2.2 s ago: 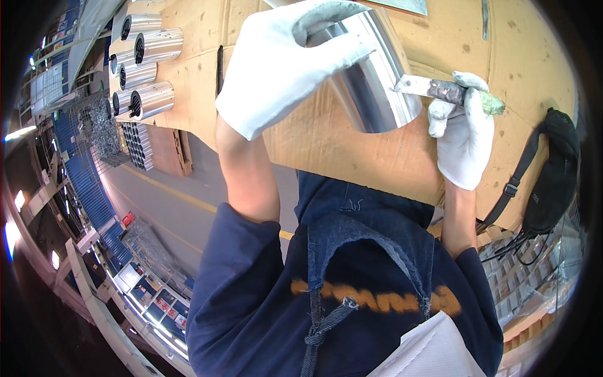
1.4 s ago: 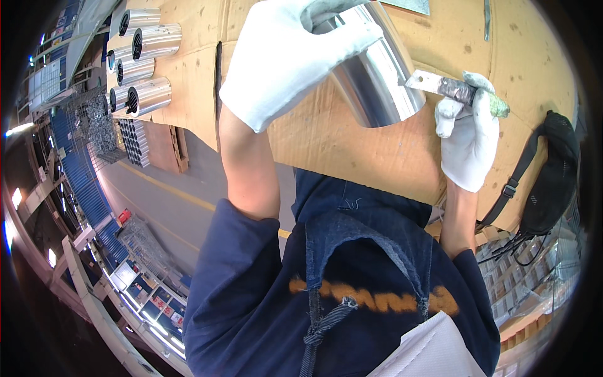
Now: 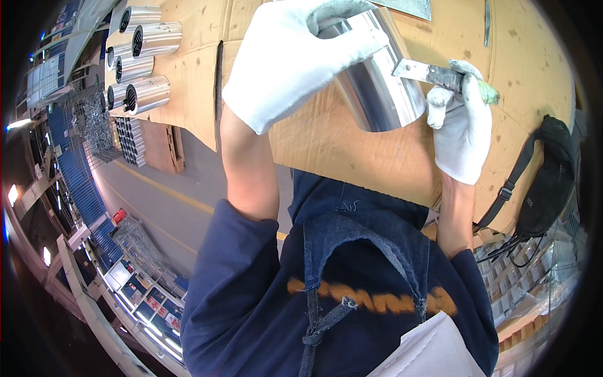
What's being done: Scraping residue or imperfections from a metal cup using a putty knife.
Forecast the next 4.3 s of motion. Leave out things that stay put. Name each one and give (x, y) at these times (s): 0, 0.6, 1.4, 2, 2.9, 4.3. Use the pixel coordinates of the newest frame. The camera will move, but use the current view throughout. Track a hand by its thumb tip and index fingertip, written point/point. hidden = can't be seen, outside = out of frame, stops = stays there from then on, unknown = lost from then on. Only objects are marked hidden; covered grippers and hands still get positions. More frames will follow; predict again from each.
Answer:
shiny metal cup with black slotted end: (378, 72) (379, 73) (376, 73) (383, 79) (386, 84) (345, 99)
narrow putty knife with green taped handle: (446, 79) (458, 79) (452, 73) (494, 84) (454, 46) (481, 94)
left hand: (380, 39)/(365, 14) (381, 41)/(367, 18) (343, 8)/(348, 3) (354, 76)/(358, 25) (350, 82)/(366, 35) outside/(330, 36)
right hand: (473, 85)/(453, 61) (477, 61)/(458, 60) (463, 53)/(445, 51) (516, 93)/(495, 65) (479, 35)/(449, 23) (495, 98)/(482, 77)

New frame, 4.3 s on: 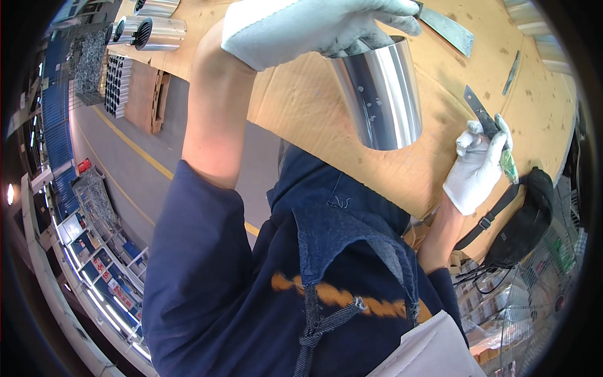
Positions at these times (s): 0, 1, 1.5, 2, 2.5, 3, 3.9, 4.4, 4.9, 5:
shiny metal cup with black slotted end: (381, 94) (343, 57) (317, 51) (76, 15) outside outside outside stops
shiny metal cup with black slotted end: hidden hidden hidden hidden hidden hidden hidden (491, 85) (399, 104) (396, 97)
narrow putty knife with green taped handle: (491, 130) (426, 113) (360, 56) (433, 100) (391, 93) (437, 88) (507, 131) (559, 139) (515, 49) (527, 63)
left hand: (426, 2)/(409, 34) (283, 38)/(294, 7) (275, 48)/(259, 26) (77, 12)/(90, 19) outside unknown
right hand: (503, 137)/(495, 117) (361, 105)/(422, 78) (321, 76)/(365, 26) (440, 97)/(437, 93) (413, 115)/(416, 97) (438, 101)/(430, 86) (517, 141)/(515, 131) (567, 160)/(561, 125) (526, 55)/(496, 19) (538, 77)/(515, 43)

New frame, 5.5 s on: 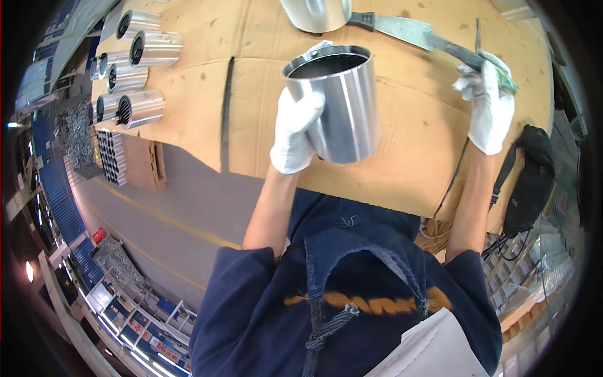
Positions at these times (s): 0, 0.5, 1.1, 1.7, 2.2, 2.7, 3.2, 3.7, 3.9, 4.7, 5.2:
narrow putty knife with green taped handle: (471, 60) (490, 54) (474, 58) (489, 58) (401, 78) (400, 84) stops
left hand: (319, 95)/(322, 55) (285, 77)/(315, 55) (296, 75)/(320, 56) (301, 55)/(320, 42) (296, 47)/(317, 37) (295, 53)/(315, 40) stops
right hand: (489, 65)/(481, 52) (507, 62)/(493, 46) (486, 65)/(475, 50) (500, 73)/(488, 55) (424, 70)/(394, 63) (418, 70)/(397, 63) stops

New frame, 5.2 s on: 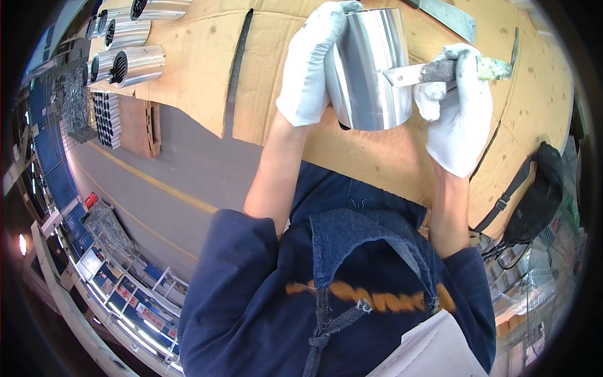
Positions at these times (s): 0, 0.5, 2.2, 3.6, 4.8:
shiny metal cup with black slotted end: (369, 70) (369, 70) (347, 69) stops
narrow putty knife with green taped handle: (447, 71) (444, 82) (514, 63) (426, 64) (420, 53)
left hand: (336, 12)/(354, 3) (330, 11)/(352, 3) (279, 19)/(327, 5) (267, 25)/(312, 16) (272, 26)/(320, 21)
right hand: (470, 64)/(446, 52) (466, 70)/(444, 60) (520, 65)/(514, 51) (438, 53)/(422, 40) (434, 44)/(412, 35)

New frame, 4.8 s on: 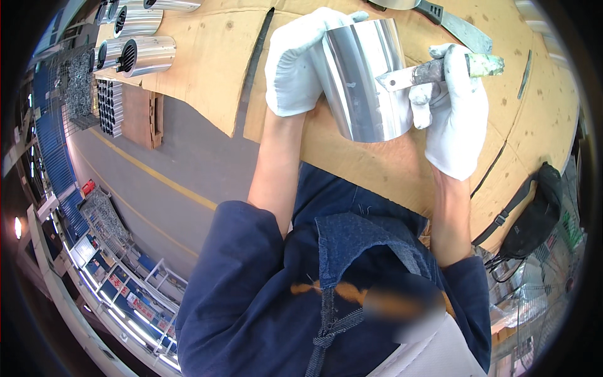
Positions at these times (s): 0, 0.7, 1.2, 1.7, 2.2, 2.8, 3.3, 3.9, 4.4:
narrow putty knife with green taped handle: (439, 71) (441, 82) (443, 80) (430, 68) (433, 70) (431, 66) (502, 72) (524, 97) (522, 95)
left hand: (297, 29)/(346, 29) (291, 28)/(331, 34) (302, 34)/(340, 26) (318, 36)/(340, 39) (322, 36)/(339, 40) (306, 41)/(339, 39) (304, 42)/(338, 44) (305, 38)/(309, 60) (308, 37)/(324, 60)
right hand: (454, 64)/(433, 52) (462, 65)/(438, 60) (465, 72)/(439, 62) (449, 58)/(422, 53) (456, 63)/(428, 53) (452, 57)/(425, 50) (517, 79)/(493, 60) (522, 97)/(524, 83) (520, 96)/(521, 80)

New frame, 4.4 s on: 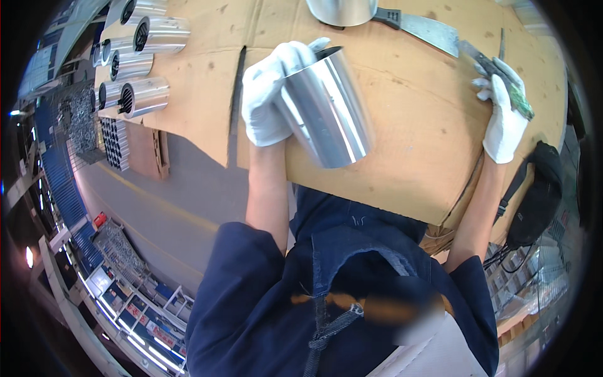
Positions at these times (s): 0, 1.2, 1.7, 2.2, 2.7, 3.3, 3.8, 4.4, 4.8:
shiny metal cup with black slotted end: (326, 109) (323, 112) (324, 112) (323, 112) (324, 112) (325, 115) (325, 113) (358, 100) (363, 90)
narrow putty knife with green taped handle: (497, 77) (392, 73) (392, 75) (392, 72) (393, 57) (386, 56) (396, 75) (516, 75) (500, 68)
left hand: (267, 76)/(287, 93) (281, 75)/(289, 85) (280, 76)/(289, 84) (281, 75)/(290, 85) (274, 83)/(287, 93) (269, 89)/(276, 100) (271, 84)/(284, 96) (333, 65)/(330, 69) (332, 45)/(331, 47)
right hand: (494, 79)/(494, 62) (411, 54)/(386, 52) (407, 61)/(385, 56) (406, 57)/(384, 53) (409, 43)/(383, 42) (407, 40)/(377, 40) (408, 57)/(384, 57) (518, 75)/(510, 59) (494, 67)/(490, 50)

